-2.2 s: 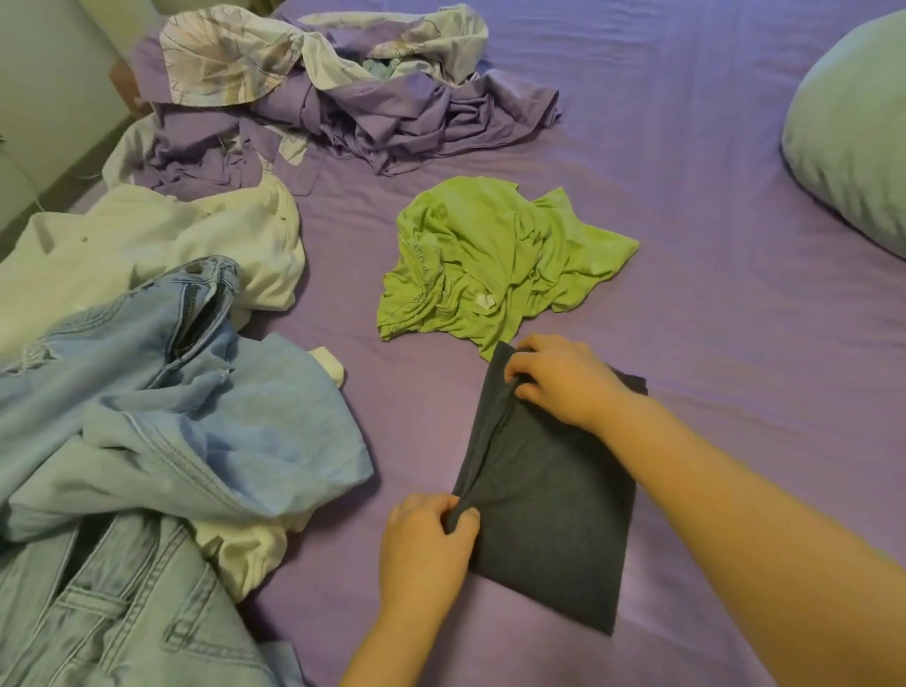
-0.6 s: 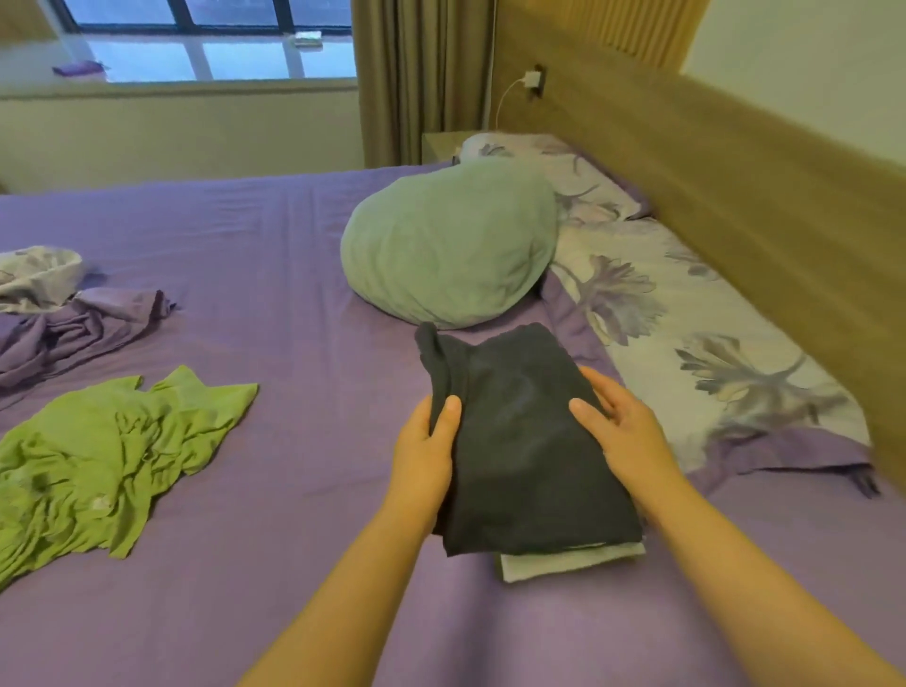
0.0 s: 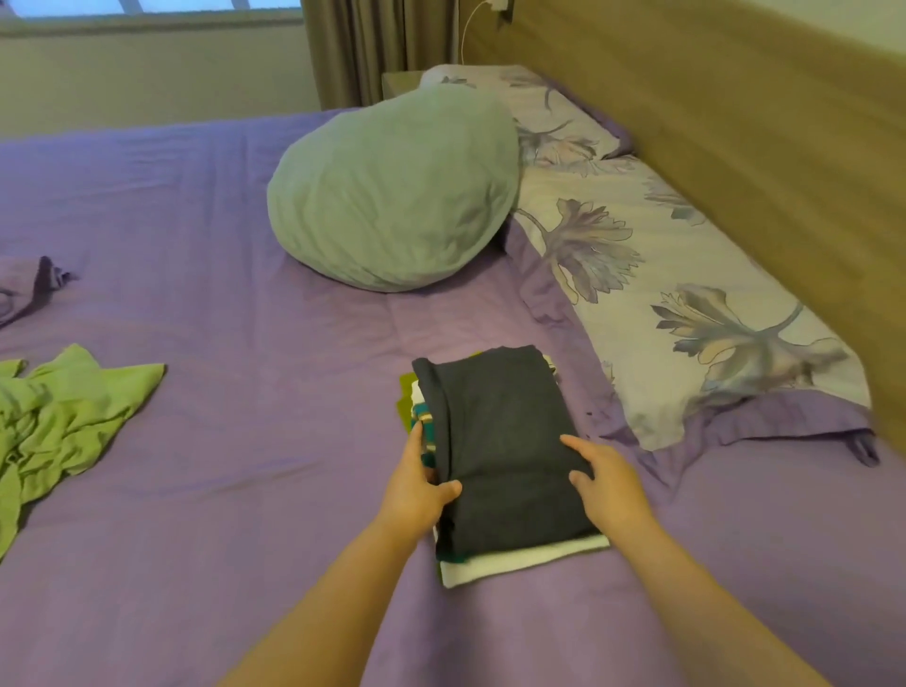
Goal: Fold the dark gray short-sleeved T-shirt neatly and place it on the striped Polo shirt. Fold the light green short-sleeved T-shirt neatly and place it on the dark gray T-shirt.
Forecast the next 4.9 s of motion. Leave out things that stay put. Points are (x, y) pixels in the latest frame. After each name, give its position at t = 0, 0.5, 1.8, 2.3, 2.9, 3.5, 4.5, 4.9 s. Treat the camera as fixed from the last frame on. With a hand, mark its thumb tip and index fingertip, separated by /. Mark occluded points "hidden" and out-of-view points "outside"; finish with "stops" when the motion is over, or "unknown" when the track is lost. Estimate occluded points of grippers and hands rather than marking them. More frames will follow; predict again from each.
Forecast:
dark gray folded T-shirt: (507, 450) (488, 444) hidden hidden (509, 496) stops
light green T-shirt: (50, 422) (50, 422) (23, 445) outside hidden hidden hidden hidden
left hand: (459, 481)/(418, 420) (323, 517)/(312, 470) outside outside unknown
right hand: (573, 468)/(563, 431) (460, 466)/(455, 417) outside outside unknown

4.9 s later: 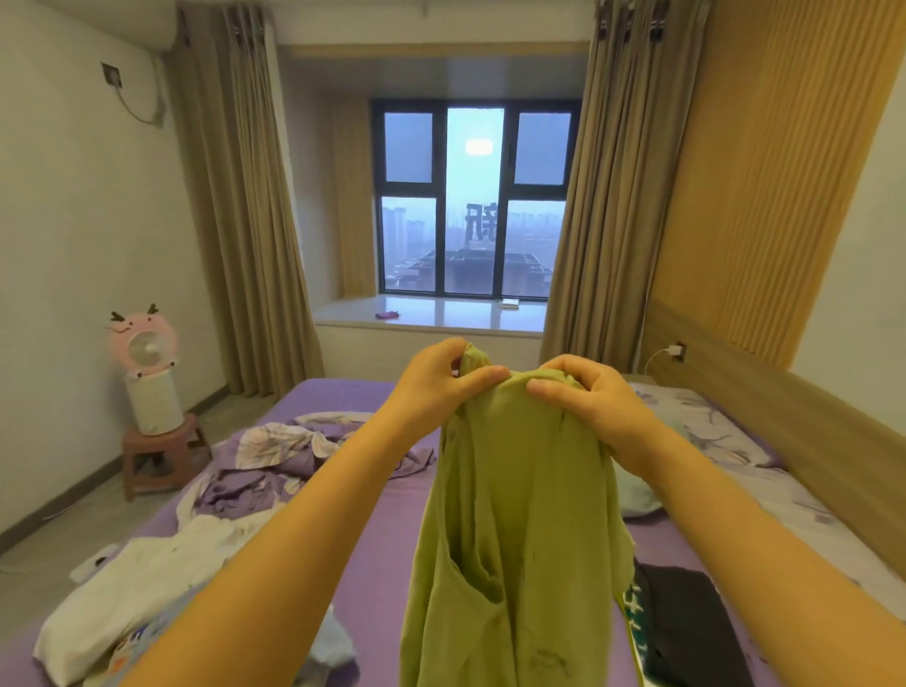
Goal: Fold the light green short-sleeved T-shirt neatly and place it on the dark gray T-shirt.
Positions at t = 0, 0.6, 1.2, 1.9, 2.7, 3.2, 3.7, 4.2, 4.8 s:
light green T-shirt: (517, 552) (554, 517) (586, 512) (603, 524) (589, 545) (590, 541) (616, 531) (581, 548) (505, 554)
left hand: (504, 368)/(473, 380) (545, 358)/(515, 363) (591, 342)/(585, 359) (546, 447)/(541, 456) (564, 435)/(558, 418) (583, 464)/(598, 452) (600, 446)/(615, 440) (511, 396)/(523, 405) (434, 371)/(430, 381)
right hand: (528, 380)/(524, 383) (566, 351)/(553, 350) (594, 336)/(583, 345) (640, 342)/(628, 347) (572, 389)/(565, 382) (627, 340)/(613, 338) (655, 330)/(640, 324) (623, 379)/(613, 373) (648, 471)/(641, 460)

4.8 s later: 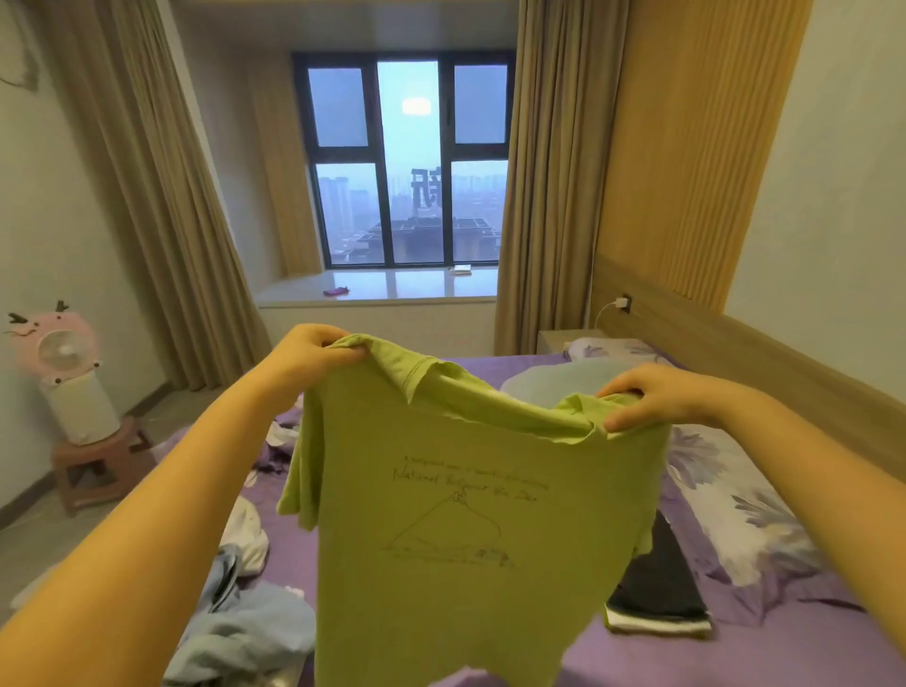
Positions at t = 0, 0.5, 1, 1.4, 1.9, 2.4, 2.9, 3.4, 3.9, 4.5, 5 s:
light green T-shirt: (460, 524) (470, 538) (436, 617) outside outside outside (457, 654) (451, 655) (458, 650) (471, 637) (459, 660)
left hand: (370, 345)/(368, 356) (345, 372)/(351, 379) (327, 390)/(326, 408) (348, 520)/(342, 535) (373, 641)/(361, 662) (396, 633)/(393, 649) (392, 570)/(387, 579) (397, 560)/(394, 562) (491, 568)/(498, 560) (532, 559)/(531, 554) (529, 619)/(529, 597)
right hand: (596, 424)/(589, 413) (594, 341)/(588, 351) (597, 378)/(604, 368) (552, 502)/(557, 506) (549, 626)/(555, 643) (553, 623)/(541, 623) (524, 561)/(524, 563) (513, 560)/(516, 570) (543, 632)/(552, 617) (599, 583)/(597, 567) (598, 672)/(590, 655)

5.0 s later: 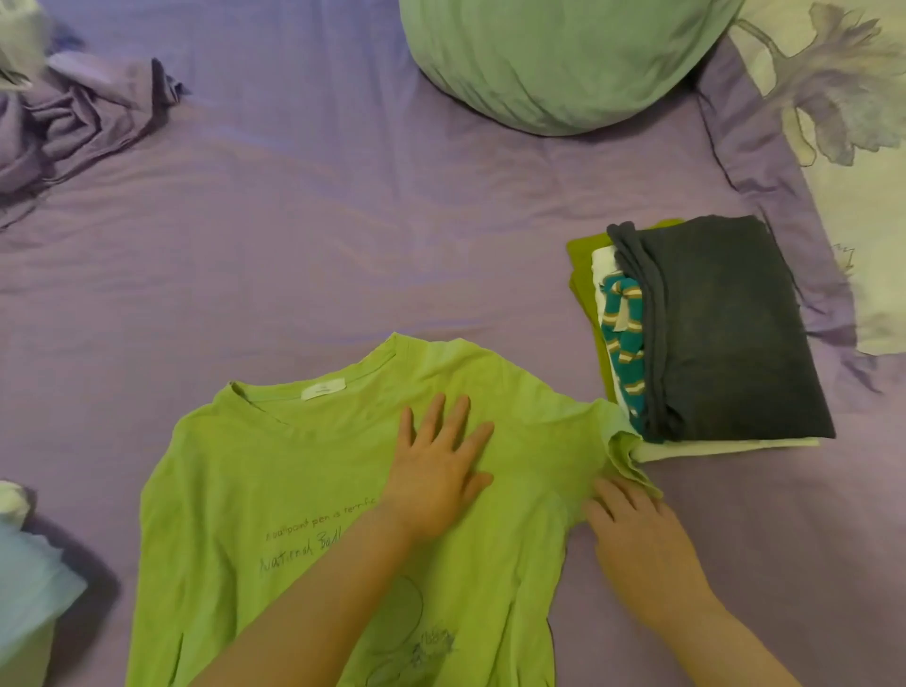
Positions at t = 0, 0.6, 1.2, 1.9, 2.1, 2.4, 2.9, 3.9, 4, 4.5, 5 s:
light green T-shirt: (361, 567) (368, 548) (368, 552) (382, 552) (373, 549) (376, 551) (383, 566) (393, 570) (380, 567) (184, 568) (184, 568)
left hand: (488, 467)/(488, 419) (519, 355)/(522, 345) (586, 397)/(590, 388) (604, 408)/(600, 405) (602, 395)/(601, 402) (597, 421)/(617, 406) (653, 396)/(650, 409) (377, 531)/(380, 479) (310, 577)/(317, 522) outside/(93, 668) outside
right hand: (607, 539)/(598, 519) (648, 486)/(655, 502) (616, 531)/(623, 494) (668, 515)/(678, 527) (646, 534)/(662, 537) (664, 508)/(684, 508) (692, 518)/(684, 508) (452, 560)/(447, 497) (417, 542)/(410, 479) (169, 659)/(169, 573) outside

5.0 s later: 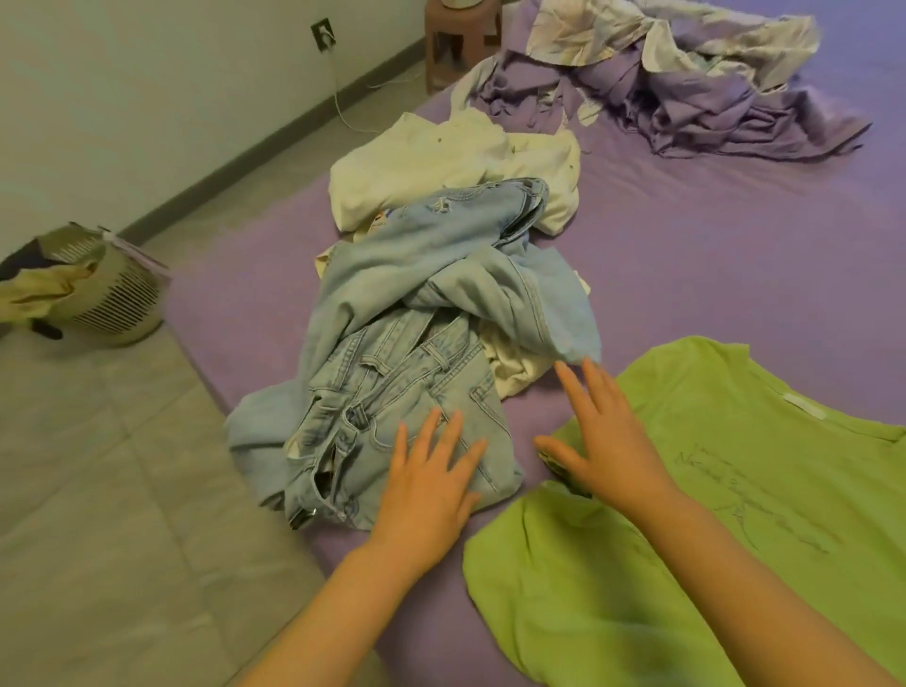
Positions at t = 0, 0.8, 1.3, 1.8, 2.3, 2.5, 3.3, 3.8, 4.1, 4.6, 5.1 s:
light green T-shirt: (722, 545) (722, 545) (722, 545) (722, 545) (722, 545) (722, 545) (694, 451) (691, 456) (697, 463) (690, 467) (688, 457)
pile of light blue jeans and pale clothes: (425, 326) (427, 318) (427, 304) (418, 275) (406, 257) stops
left hand: (472, 500)/(477, 445) (471, 421)/(439, 367) (450, 396)/(413, 340) (448, 351)/(412, 300) (447, 333)/(422, 295) (485, 348)/(472, 331) (560, 305)/(551, 302) (550, 343)/(547, 338) (546, 351)/(551, 343) (553, 352)/(551, 347) (552, 360)/(553, 347)
right hand: (533, 438)/(558, 360) (448, 395)/(472, 338) (440, 365)/(462, 313) (432, 314)/(454, 274) (469, 324)/(474, 298) (546, 354)/(551, 344) (676, 318)/(679, 310) (625, 345)/(625, 338) (635, 377)/(636, 371) (618, 350)/(616, 344) (611, 347)/(606, 344)

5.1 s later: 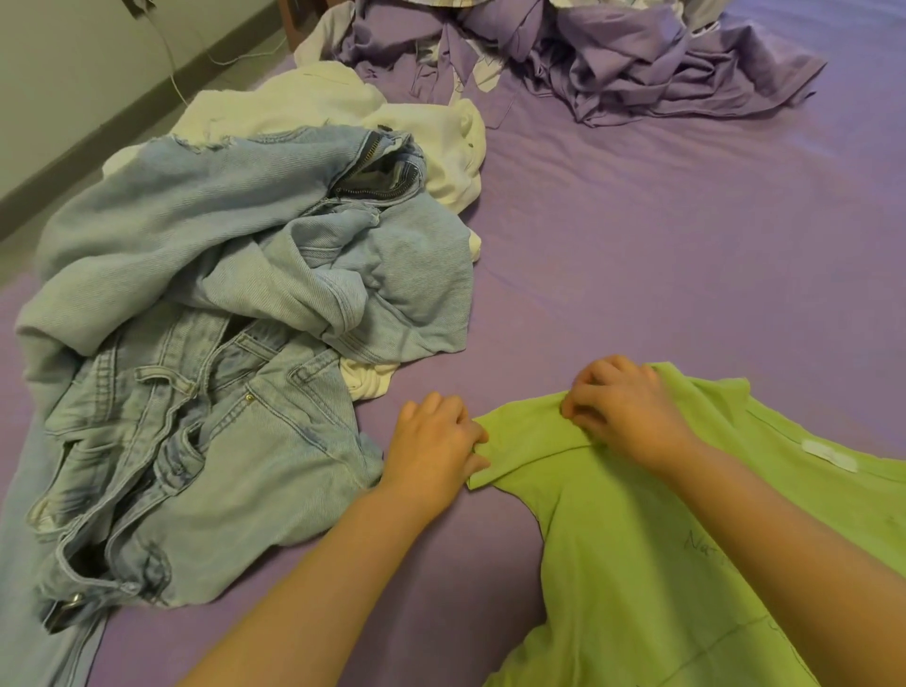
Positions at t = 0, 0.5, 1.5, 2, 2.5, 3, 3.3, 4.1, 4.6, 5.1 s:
light green T-shirt: (715, 588) (720, 574) (702, 561) (754, 614) (741, 604) (758, 577) (773, 605) outside outside outside
left hand: (493, 446)/(491, 421) (483, 387)/(484, 384) (465, 324)/(463, 313) (614, 503)/(584, 442) (721, 386)/(702, 368) (761, 359)/(750, 341) (768, 559)/(746, 486) outside outside outside
right hand: (571, 410)/(563, 404) (576, 391)/(574, 390) (638, 353)/(648, 352) (774, 520)/(770, 486) outside outside (812, 596)/(819, 540) outside outside outside

